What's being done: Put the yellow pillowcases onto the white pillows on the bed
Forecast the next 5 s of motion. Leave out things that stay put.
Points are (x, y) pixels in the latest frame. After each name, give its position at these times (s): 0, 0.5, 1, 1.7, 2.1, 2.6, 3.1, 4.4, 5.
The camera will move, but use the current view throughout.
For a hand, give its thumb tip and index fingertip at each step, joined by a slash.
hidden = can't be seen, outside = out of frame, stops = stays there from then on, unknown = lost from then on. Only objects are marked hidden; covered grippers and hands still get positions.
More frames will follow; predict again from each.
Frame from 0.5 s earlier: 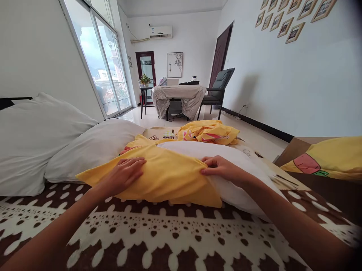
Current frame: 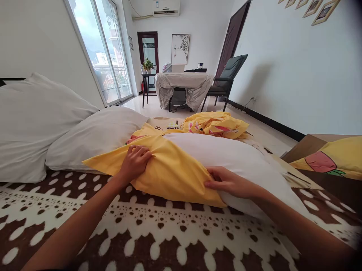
yellow pillowcase: (158, 167) (156, 153) (160, 154) (160, 161) (162, 159) (160, 167) (153, 167) (114, 141) (122, 137)
white pillow with navy stripe: (223, 162) (223, 159) (223, 154) (222, 154) (225, 152) (217, 156) (226, 168) (239, 169) (288, 193)
left hand: (149, 155)/(150, 156) (150, 130)/(151, 133) (150, 128)/(151, 133) (143, 142)/(148, 142) (176, 141)/(175, 146) (182, 140)/(177, 146) (181, 149)/(177, 152) (195, 125)/(199, 124) (217, 107)/(221, 108)
right hand: (207, 185)/(204, 183) (205, 189)/(211, 191) (200, 169)/(194, 170) (202, 164)/(196, 167) (205, 156)/(200, 156) (207, 171)/(200, 172) (197, 134)/(201, 132) (235, 157)/(229, 123) (220, 165)/(201, 153)

